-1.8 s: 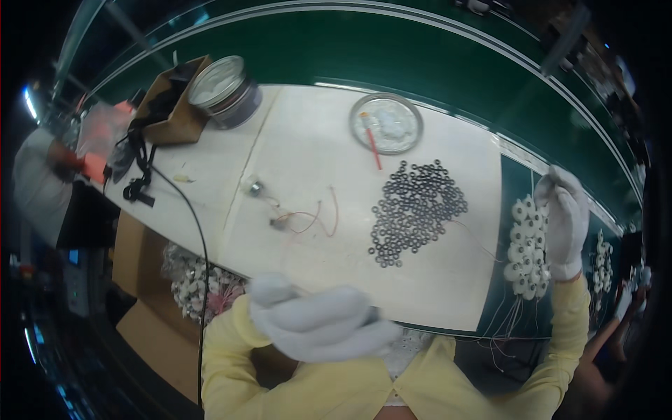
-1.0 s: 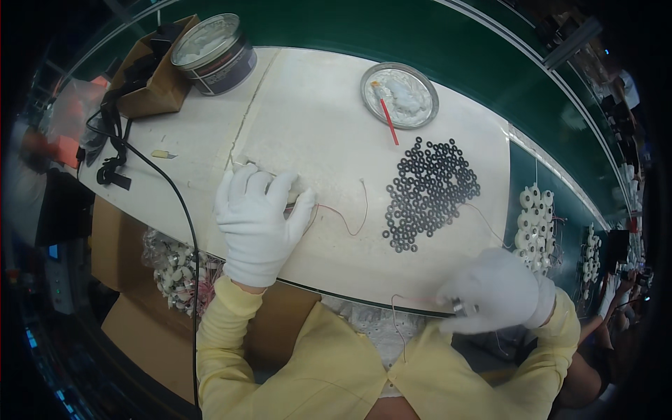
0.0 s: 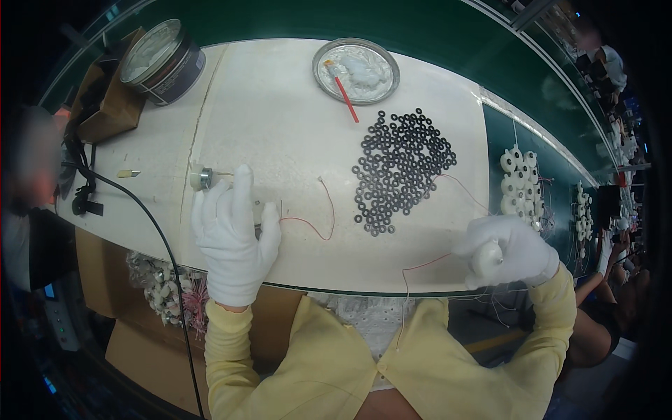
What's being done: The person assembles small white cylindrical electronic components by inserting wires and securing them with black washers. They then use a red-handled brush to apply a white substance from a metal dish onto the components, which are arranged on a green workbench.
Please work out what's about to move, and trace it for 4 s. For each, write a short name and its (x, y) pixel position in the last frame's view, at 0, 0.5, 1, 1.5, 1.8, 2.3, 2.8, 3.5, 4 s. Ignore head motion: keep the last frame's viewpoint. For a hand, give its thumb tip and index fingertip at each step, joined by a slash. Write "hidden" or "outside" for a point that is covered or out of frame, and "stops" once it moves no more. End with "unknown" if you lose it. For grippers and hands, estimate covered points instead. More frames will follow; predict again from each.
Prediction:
small white motor with wires: (486, 259) (413, 253) (426, 234) (433, 242) (439, 239) (418, 237) (404, 226) (410, 234) (413, 248)
right hand: (477, 286)/(457, 257) (447, 258)/(458, 259) (442, 251)/(451, 215) (429, 257)/(440, 244) (437, 240)/(448, 218) (421, 251)/(419, 220) (418, 239)/(408, 223) (434, 247)/(431, 240) (426, 254)/(430, 241)

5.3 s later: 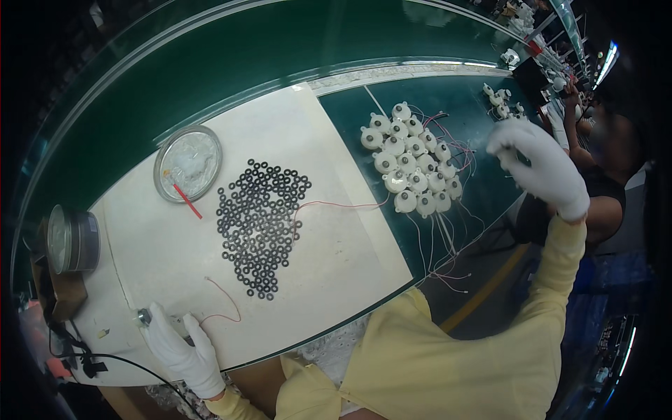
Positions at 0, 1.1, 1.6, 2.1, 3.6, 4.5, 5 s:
small white motor with wires: (508, 154) (384, 110) (382, 113) hidden hidden hidden hidden
small white motor with wires: (184, 333) (184, 333) (194, 358) hidden (336, 242) (307, 249) (302, 251)
small white motor with wires: (142, 317) (142, 317) (142, 317) (142, 317) (186, 334) hidden hidden
left hand: (183, 322)/(154, 306) (190, 323)/(155, 309) (221, 348)/(163, 343) (289, 362)/(295, 361) (191, 323)/(161, 305) (195, 319)/(166, 303) (195, 319)/(166, 302)
right hand: (505, 159)/(496, 150) (387, 95)/(374, 104) (387, 84)/(358, 75) (232, 318)/(242, 336) (338, 241)/(327, 223) (317, 260)/(300, 236) (319, 255)/(295, 247)

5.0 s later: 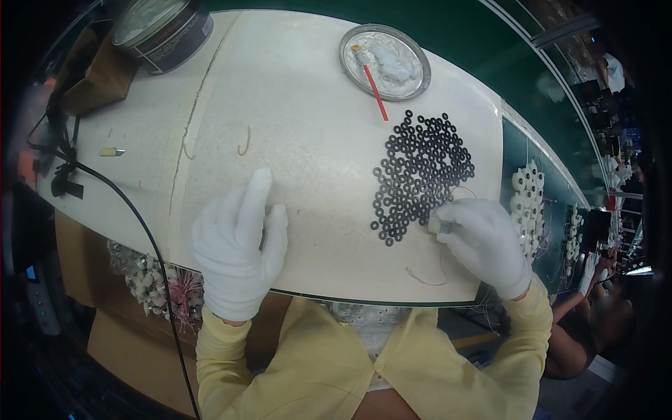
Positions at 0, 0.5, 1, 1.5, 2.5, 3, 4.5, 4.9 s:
small white motor with wires: (440, 223) (430, 219) (441, 244) (446, 236) (446, 250) (466, 254) (537, 186) (536, 185)
left hand: (271, 211)/(265, 170) (267, 211)/(263, 169) (268, 212)/(265, 171) (264, 215)/(263, 170) (265, 215)/(263, 170) (258, 214)/(255, 174) (245, 205)/(239, 168) (239, 206)/(230, 171)
right hand: (448, 236)/(444, 217) (450, 233)/(437, 220) (455, 251)/(450, 246) (456, 249)/(452, 232) (451, 259)/(453, 247) (478, 268)/(476, 247) (543, 171)/(534, 176) (550, 180)/(540, 173)

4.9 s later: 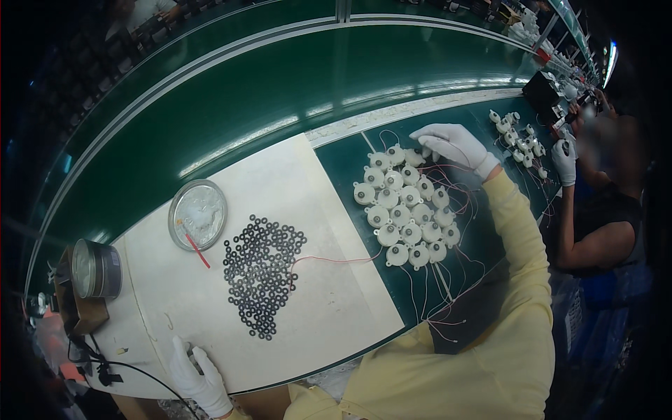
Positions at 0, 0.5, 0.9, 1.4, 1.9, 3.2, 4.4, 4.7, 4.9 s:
bundle of white motors with red wires: (191, 415) (191, 415) (191, 415) (191, 415) (191, 415) (191, 415) (191, 415) (233, 404) (221, 414)
left hand: (196, 353)/(175, 338) (196, 351)/(175, 338) (198, 352)/(177, 337) (198, 352)/(178, 338) (199, 352)/(179, 337) (198, 346)/(194, 346) (205, 404)/(211, 402) (233, 407)/(231, 415) outside
right hand: (424, 136)/(414, 138) (434, 140)/(429, 123) (421, 156)/(408, 146) (414, 160)/(411, 145) (419, 158)/(406, 149) (393, 191)/(388, 137) (418, 289)/(441, 333) (407, 292)/(425, 333) (401, 286)/(423, 327)

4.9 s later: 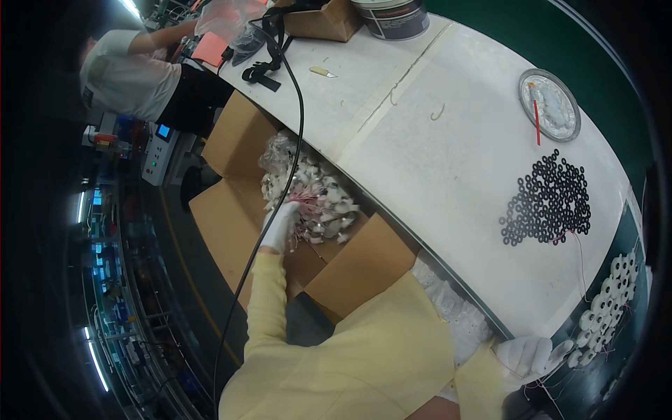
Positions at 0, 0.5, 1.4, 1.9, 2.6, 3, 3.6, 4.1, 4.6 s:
small white motor with wires: hidden hidden hidden hidden hidden (543, 357) (528, 258) (522, 254) (527, 258)
bundle of white motors with red wires: (320, 208) (212, 192) (248, 198) (89, 162) (434, 105) (400, 83) (410, 95) stops
left hand: (295, 203)/(299, 211) (162, 175)/(168, 185) (185, 183)/(196, 188) (20, 192)/(20, 173) (381, 10)/(401, 9) (345, 15)/(359, 6) (302, 62)/(297, 48) (330, 78)/(327, 58) (329, 78)/(324, 58)
right hand: (571, 339)/(535, 374) (571, 334)/(540, 366) (568, 342)/(536, 372) (569, 343)/(532, 372) (555, 346)/(521, 367) (571, 356)/(545, 341) (528, 269)/(538, 244) (519, 264)/(527, 237) (525, 266)/(532, 240)

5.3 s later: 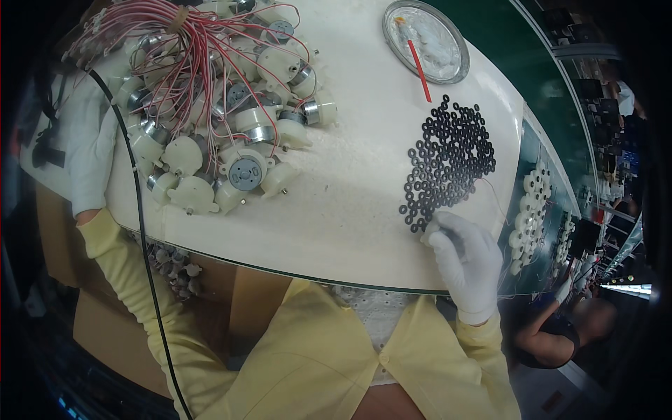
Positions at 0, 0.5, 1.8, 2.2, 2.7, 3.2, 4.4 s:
small white motor with wires: (433, 233) (431, 245) (453, 240) (458, 251) (556, 228) (536, 204) (533, 205)
left hand: (109, 113)/(98, 91) (120, 105)/(109, 78) (89, 128)/(81, 122) (84, 127)/(78, 119) (65, 147)/(60, 142) (59, 176)/(56, 172) (70, 183)/(65, 177)
right hand: (431, 239)/(443, 217) (429, 253)/(443, 234) (474, 237)/(482, 227) (453, 261)/(471, 237) (551, 237)/(559, 217) (544, 212)/(543, 198) (550, 206)/(545, 199)

